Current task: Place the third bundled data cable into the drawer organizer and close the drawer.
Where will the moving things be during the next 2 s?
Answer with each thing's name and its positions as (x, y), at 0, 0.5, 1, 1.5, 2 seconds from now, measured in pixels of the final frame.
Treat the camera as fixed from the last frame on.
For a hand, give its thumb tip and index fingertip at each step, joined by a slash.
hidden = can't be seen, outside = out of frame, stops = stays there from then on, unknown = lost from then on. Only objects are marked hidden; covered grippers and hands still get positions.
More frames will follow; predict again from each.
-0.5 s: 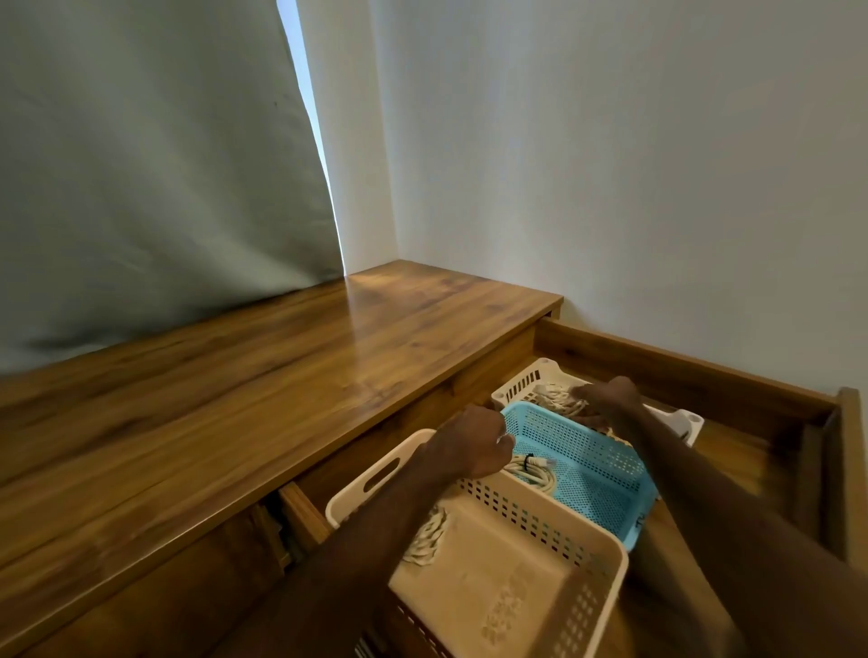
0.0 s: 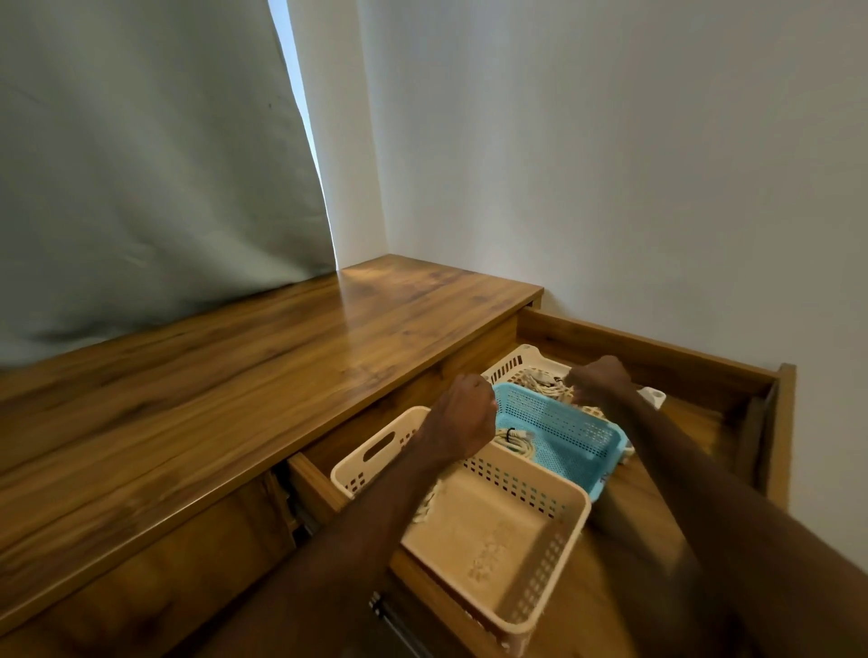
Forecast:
wooden desk drawer: (583, 468) (583, 468) (564, 517) (520, 474) (448, 420)
left hand: (496, 398)/(490, 398) (545, 514)/(553, 496) outside outside (432, 603)/(462, 521)
right hand: (565, 386)/(572, 386) (551, 446)/(548, 440) outside (640, 609)/(647, 573) (462, 507)/(504, 462)

